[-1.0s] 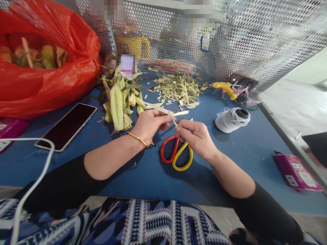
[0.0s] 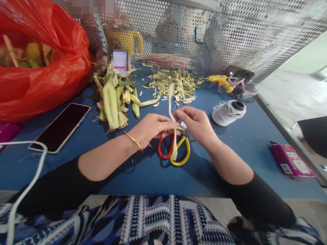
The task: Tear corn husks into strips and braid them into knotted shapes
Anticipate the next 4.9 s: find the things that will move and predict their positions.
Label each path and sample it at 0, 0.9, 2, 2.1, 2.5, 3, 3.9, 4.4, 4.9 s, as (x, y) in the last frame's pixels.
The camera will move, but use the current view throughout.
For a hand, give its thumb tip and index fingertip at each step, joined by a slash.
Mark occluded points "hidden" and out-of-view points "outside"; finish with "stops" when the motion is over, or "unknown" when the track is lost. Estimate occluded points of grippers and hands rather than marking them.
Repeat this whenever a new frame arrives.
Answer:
braided corn husk strips: (176, 125) (171, 115) (167, 111) (168, 111) (170, 113) (175, 125) (174, 123) (170, 112) (167, 111)
left hand: (184, 126)/(179, 131) (174, 119)/(173, 118) (175, 112)/(170, 111) (174, 112)/(170, 110) (173, 107)/(172, 115) (181, 127)/(178, 129) (182, 123)/(175, 126) (175, 116)/(174, 114) (174, 113)/(170, 112)
right hand: (176, 112)/(176, 120) (166, 129)/(163, 131) (171, 120)/(178, 130) (174, 120)/(182, 129) (174, 109)/(174, 122) (175, 115)/(176, 121) (177, 121)/(181, 127) (169, 127)/(163, 127) (171, 125)/(164, 119)

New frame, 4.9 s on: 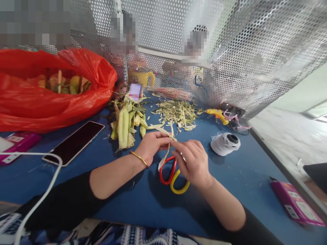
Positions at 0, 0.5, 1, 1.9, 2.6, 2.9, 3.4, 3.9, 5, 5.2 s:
braided corn husk strips: (172, 137) (172, 139) (178, 150) (171, 139) (175, 139) (175, 137) (179, 135) (187, 134) (180, 136) (176, 135)
left hand: (177, 140)/(173, 139) (178, 138)/(173, 139) (180, 154)/(180, 158) (175, 139)/(172, 140) (179, 141)/(176, 143) (181, 135)/(176, 138) (185, 135)/(182, 136) (177, 140)/(177, 130) (184, 138)/(183, 140) (178, 131)/(180, 137)
right hand: (175, 150)/(168, 145) (173, 147)/(178, 159) (174, 144)/(175, 147) (175, 145)/(175, 155) (179, 142)/(174, 145) (175, 141)/(176, 150) (182, 137)/(182, 143) (189, 135)/(189, 140) (193, 135)/(190, 136) (181, 139)/(182, 146)

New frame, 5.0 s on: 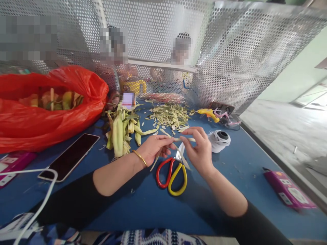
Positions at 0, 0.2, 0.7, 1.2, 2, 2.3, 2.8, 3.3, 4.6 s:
braided corn husk strips: (172, 139) (169, 138) (171, 138) (169, 136) (175, 145) (174, 139) (176, 153) (170, 142) (169, 141)
left hand: (176, 140)/(175, 142) (170, 134)/(172, 139) (173, 137)/(172, 141) (173, 131)/(172, 138) (178, 145)/(175, 151) (174, 137)/(174, 142) (182, 153)/(177, 162) (173, 139)/(174, 146) (178, 137)/(176, 142)
right hand: (183, 136)/(181, 138) (173, 141)/(175, 148) (174, 143)/(175, 152) (176, 139)/(177, 150) (180, 134)/(182, 144) (177, 135)/(180, 149) (174, 139)/(174, 148) (177, 146)/(174, 149) (163, 156)/(162, 160)

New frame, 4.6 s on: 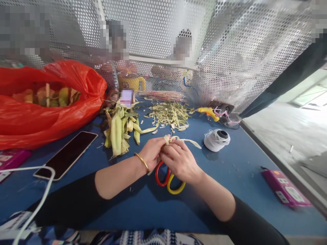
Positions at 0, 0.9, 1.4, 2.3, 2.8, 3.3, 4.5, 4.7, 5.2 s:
braided corn husk strips: (168, 140) (173, 141) (164, 136) (174, 142) (166, 138) (171, 140) (173, 143) (172, 142) (175, 153)
left hand: (177, 136)/(176, 141) (174, 143)/(175, 142) (171, 136)/(167, 134) (181, 149)/(178, 150) (171, 137)/(168, 137) (175, 141)/(175, 141) (173, 146)/(176, 147) (174, 146)/(176, 148) (176, 159)/(177, 162)
right hand: (162, 155)/(161, 159) (177, 139)/(178, 144) (169, 144)/(169, 143) (177, 140)/(178, 150) (173, 143)/(173, 148) (184, 132)/(180, 135) (176, 145)/(176, 154) (173, 144)/(176, 146) (177, 140)/(178, 146)

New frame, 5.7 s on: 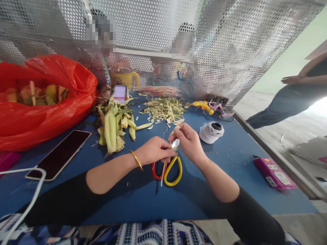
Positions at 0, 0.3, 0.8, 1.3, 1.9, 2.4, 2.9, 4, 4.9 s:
braided corn husk strips: (170, 148) (170, 142) (169, 140) (164, 129) (163, 128) (165, 131) (166, 134) (172, 149) (166, 135)
left hand: (178, 154)/(170, 162) (176, 146)/(171, 154) (172, 141)/(170, 146) (169, 132)/(165, 134) (166, 131)/(166, 131) (173, 132)/(166, 134) (170, 127)/(170, 137) (180, 155)/(177, 163) (172, 131)/(171, 136)
right hand: (174, 129)/(175, 134) (173, 130)/(174, 127) (177, 132)/(177, 137) (164, 144)/(155, 142) (164, 154)/(156, 151) (170, 133)/(173, 141) (173, 128)/(172, 135) (168, 136)/(171, 141) (184, 125)/(180, 126)

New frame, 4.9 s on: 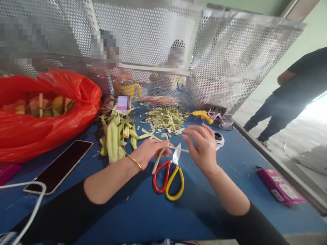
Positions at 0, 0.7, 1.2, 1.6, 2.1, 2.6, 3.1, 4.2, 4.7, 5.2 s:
braided corn husk strips: (167, 145) (167, 139) (167, 143) (167, 144) (171, 153) (172, 159) (167, 140) (166, 143) (171, 149) (169, 138)
left hand: (173, 141)/(173, 146) (171, 141)/(171, 140) (174, 144)/(168, 145) (170, 140)/(167, 147) (175, 154)/(172, 158) (181, 166)/(173, 172) (173, 141)/(171, 140) (171, 141)/(169, 145) (174, 146)/(173, 151) (172, 139)/(174, 139)
right hand: (185, 135)/(181, 136) (166, 150)/(173, 162) (169, 148)/(175, 158) (173, 138)/(171, 152) (171, 140)/(181, 153) (169, 145)/(169, 152) (163, 151)/(164, 157) (170, 143)/(171, 151) (176, 136)/(174, 138) (166, 145)/(170, 154)

